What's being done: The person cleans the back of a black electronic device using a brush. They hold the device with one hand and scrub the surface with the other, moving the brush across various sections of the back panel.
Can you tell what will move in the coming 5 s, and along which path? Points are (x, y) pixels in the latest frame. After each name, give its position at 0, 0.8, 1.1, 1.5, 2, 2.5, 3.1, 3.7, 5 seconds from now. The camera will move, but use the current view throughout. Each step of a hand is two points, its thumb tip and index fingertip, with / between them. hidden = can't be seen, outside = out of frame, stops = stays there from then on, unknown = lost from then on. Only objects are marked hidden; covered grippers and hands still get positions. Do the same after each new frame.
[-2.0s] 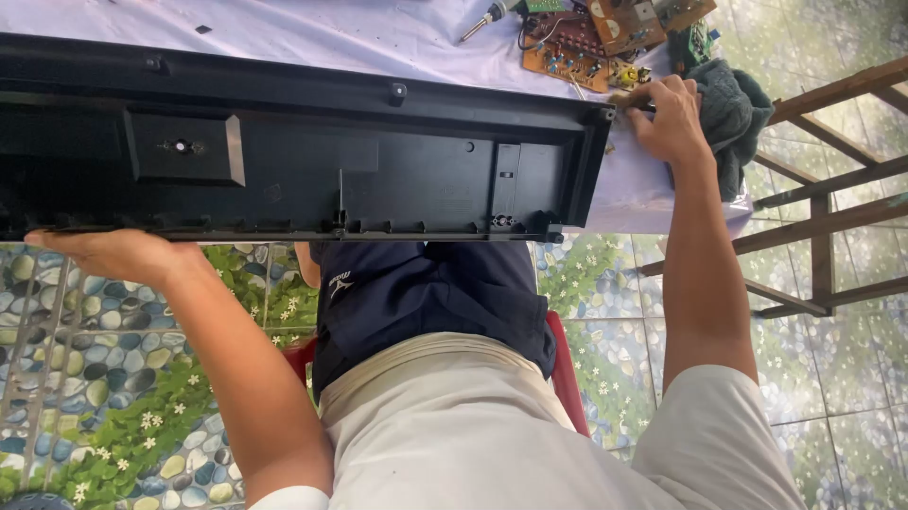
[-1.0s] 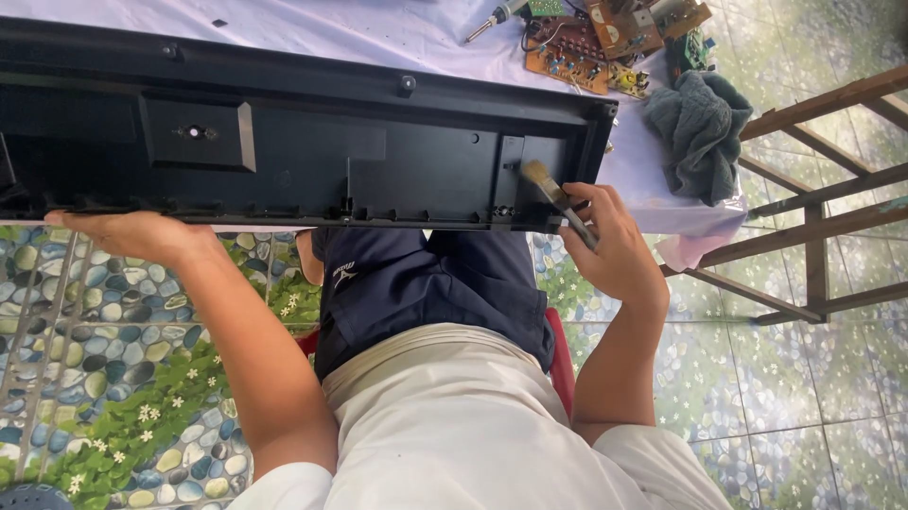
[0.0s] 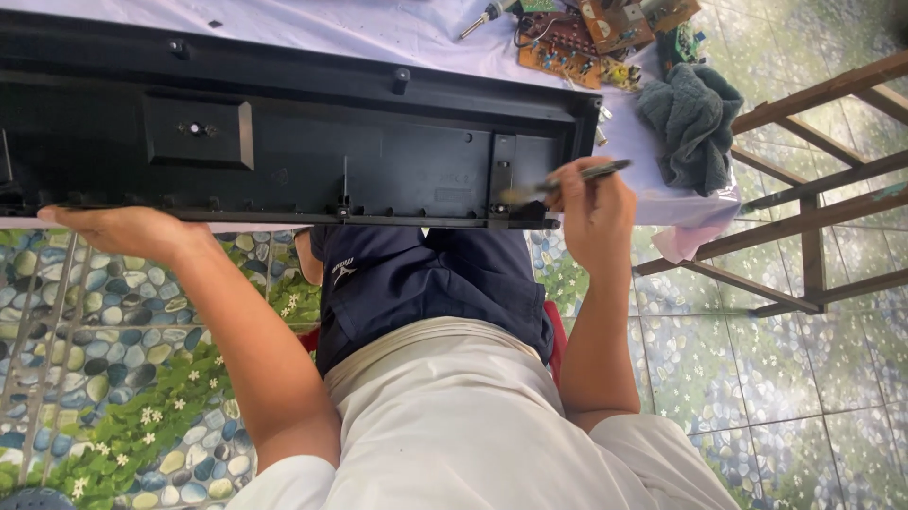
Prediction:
long black plastic back panel: (292, 133) (294, 132) (294, 131) (293, 132) (293, 153) (292, 155) (303, 157) (306, 159) (299, 138)
small paintbrush: (563, 183) (566, 191) (554, 207) (553, 192) (550, 197) (554, 191) (543, 204) (534, 220) (564, 201)
left hand: (59, 221)/(55, 204) (66, 222)/(62, 209) (74, 226)/(87, 190) (80, 251)/(63, 232) (117, 207)/(129, 174) (114, 211)/(113, 191) (125, 208)/(124, 184) (125, 202)/(125, 180) (108, 197)/(118, 202)
right hand: (572, 169)/(563, 177) (567, 179)/(568, 181) (556, 195)/(546, 204) (551, 185)/(544, 191) (550, 187)/(542, 192) (550, 184)/(547, 185) (533, 197)/(537, 207) (526, 213)/(523, 218) (557, 197)/(555, 195)

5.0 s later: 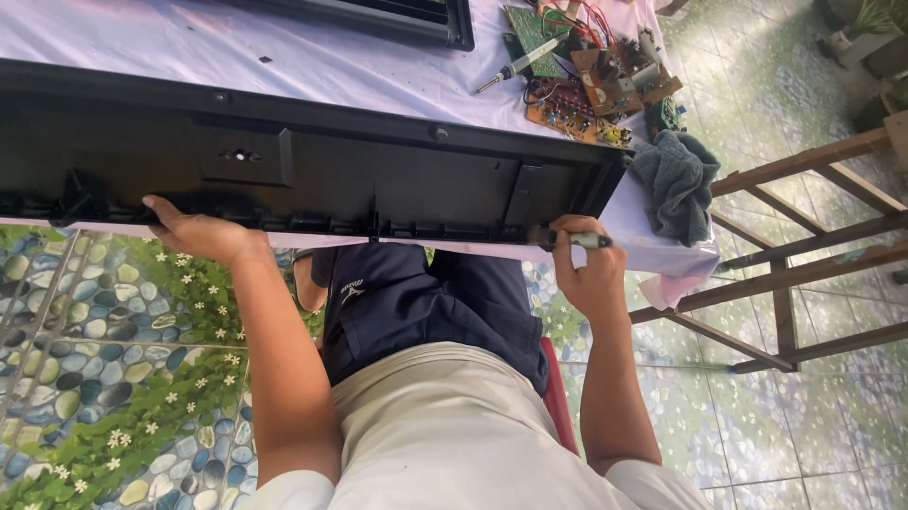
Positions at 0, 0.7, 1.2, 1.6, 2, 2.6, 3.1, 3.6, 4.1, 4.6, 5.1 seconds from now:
small paintbrush: (570, 238) (545, 241) (572, 238) (547, 245) (546, 243) (559, 248) (554, 249) (573, 243) (570, 243) (551, 247) (555, 257)
right hand: (564, 234)/(562, 232) (538, 241)/(534, 236) (567, 235)/(562, 231) (533, 250)/(534, 245) (532, 247)/(537, 241) (547, 248)/(553, 246) (538, 248)/(535, 240) (556, 241)/(554, 236) (556, 243)/(559, 240) (537, 247)/(536, 244) (535, 258)/(532, 256)

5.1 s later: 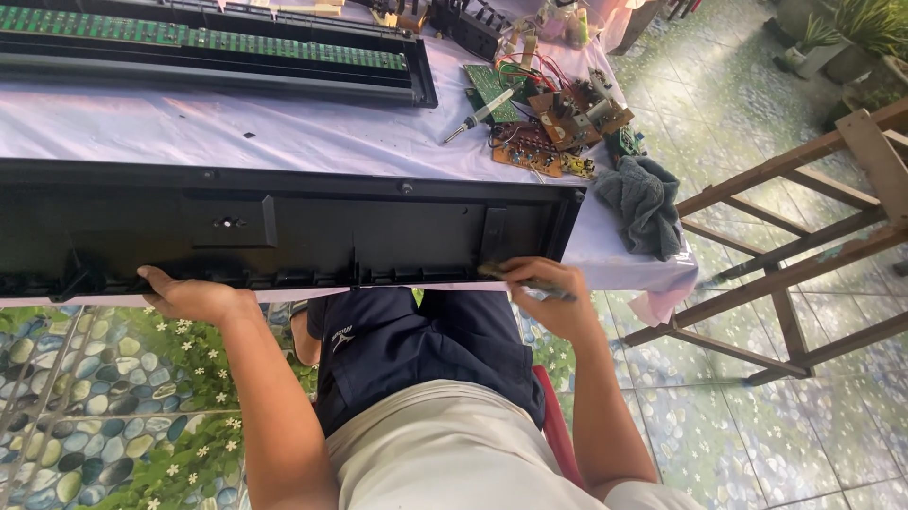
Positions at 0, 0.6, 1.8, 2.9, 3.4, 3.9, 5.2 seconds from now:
small paintbrush: (526, 282) (543, 272) (534, 275) (527, 279) (542, 274) (528, 275) (368, 272)
left hand: (143, 276)/(142, 295) (144, 274)/(143, 289) (143, 274)/(139, 286) (144, 276)/(139, 287) (147, 273)/(141, 279) (146, 272)/(142, 277) (146, 260)/(147, 271)
right hand: (508, 285)/(505, 283) (523, 271)/(525, 268) (513, 276)/(514, 276) (503, 276)/(502, 275) (523, 271)/(522, 272) (508, 276)/(511, 285) (345, 269)/(341, 267)

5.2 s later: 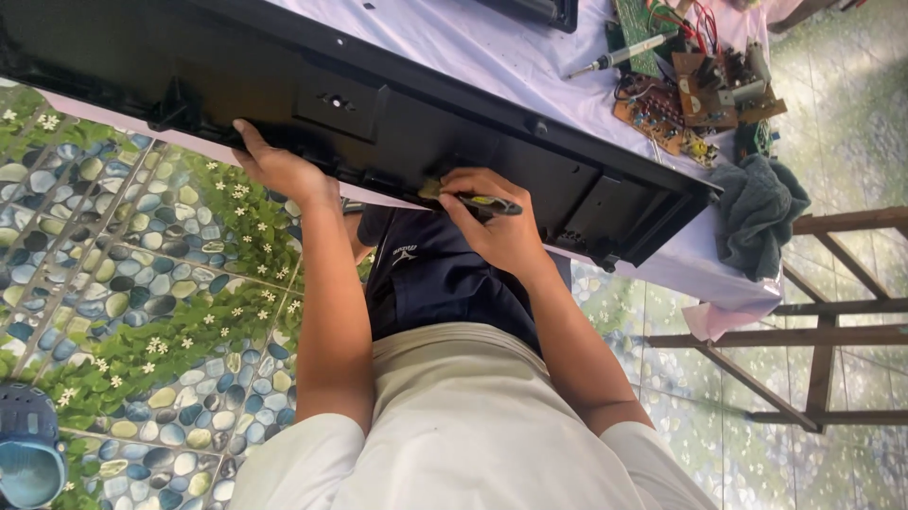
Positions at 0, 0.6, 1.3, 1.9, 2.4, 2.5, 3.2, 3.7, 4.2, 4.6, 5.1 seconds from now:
small paintbrush: (471, 200) (433, 178) (391, 160) (388, 163) (387, 168) (400, 157) (420, 184) (428, 186) stops
right hand: (448, 189)/(445, 186) (400, 181)/(411, 193) (361, 178)/(365, 183) (351, 165)/(383, 187) (357, 181)/(372, 200) (367, 163)/(375, 181) (389, 195)/(398, 207) (396, 196)/(407, 207) (396, 194)/(415, 217) (394, 192)/(410, 200) (390, 187)/(421, 211)

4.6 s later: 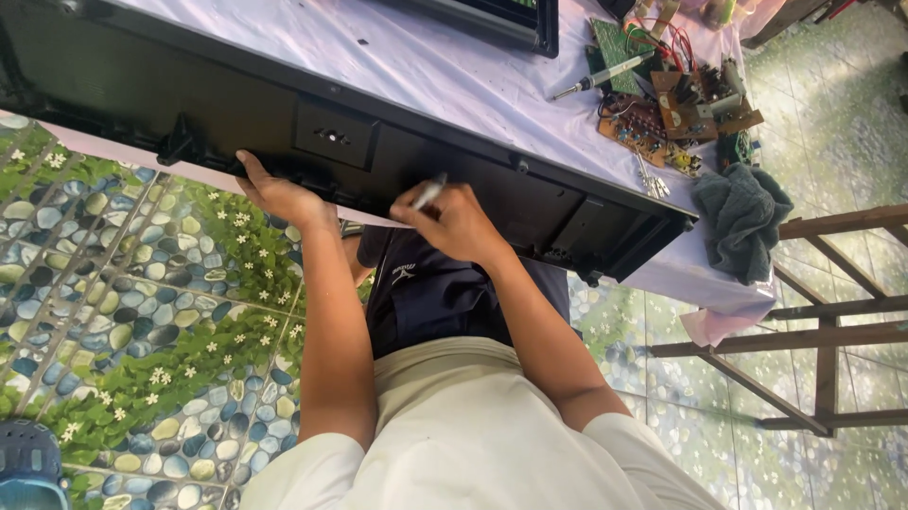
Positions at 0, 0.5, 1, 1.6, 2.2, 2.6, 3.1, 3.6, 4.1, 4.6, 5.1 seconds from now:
small paintbrush: (423, 198) (425, 202) (429, 200) (438, 211) (472, 206) (488, 218) (481, 219) (486, 209) (483, 211) (494, 213) (498, 214)
right hand: (392, 211)/(408, 219) (389, 207)/(419, 229) (401, 213)/(414, 219) (412, 204)/(419, 212) (451, 200)/(461, 218) (468, 206)/(476, 226) (463, 209)/(470, 227) (475, 193)/(466, 202) (467, 205)/(466, 222) (481, 202)/(476, 230) (488, 206)/(482, 223)

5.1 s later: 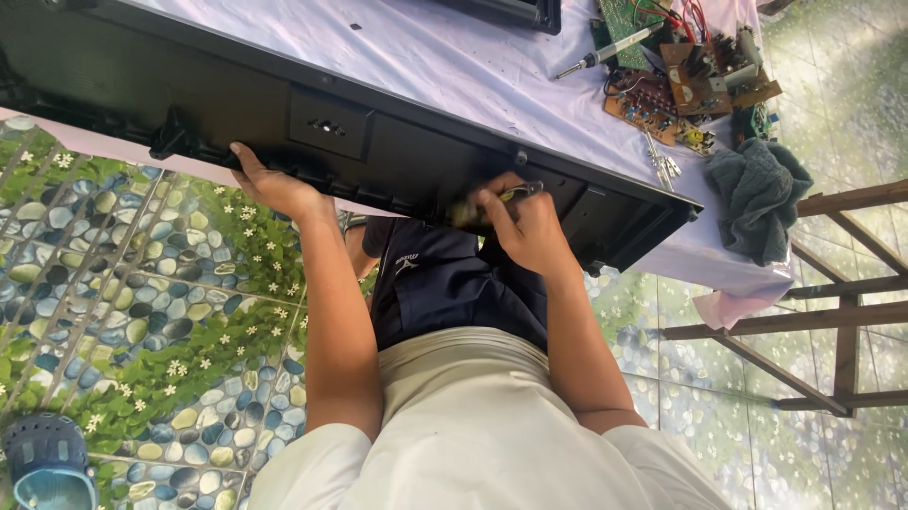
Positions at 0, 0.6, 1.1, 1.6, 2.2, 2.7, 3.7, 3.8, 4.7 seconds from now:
small paintbrush: (497, 200) (528, 198) (543, 205) (553, 215) (583, 227) (604, 234) (619, 264) (618, 257) (596, 261)
left hand: (236, 139)/(233, 154) (237, 140)/(233, 154) (237, 137)/(236, 158) (236, 138)/(230, 162) (241, 131)/(231, 160) (240, 131)/(228, 162) (254, 125)/(233, 149) (254, 133)/(233, 143) (249, 146)/(239, 136)
right hand: (486, 192)/(481, 210) (515, 183)/(511, 221) (531, 193)/(525, 226) (542, 204)/(531, 222) (567, 218)/(566, 237) (595, 222)/(585, 228) (609, 254)/(597, 259) (610, 248)/(601, 254) (584, 247)/(594, 276)

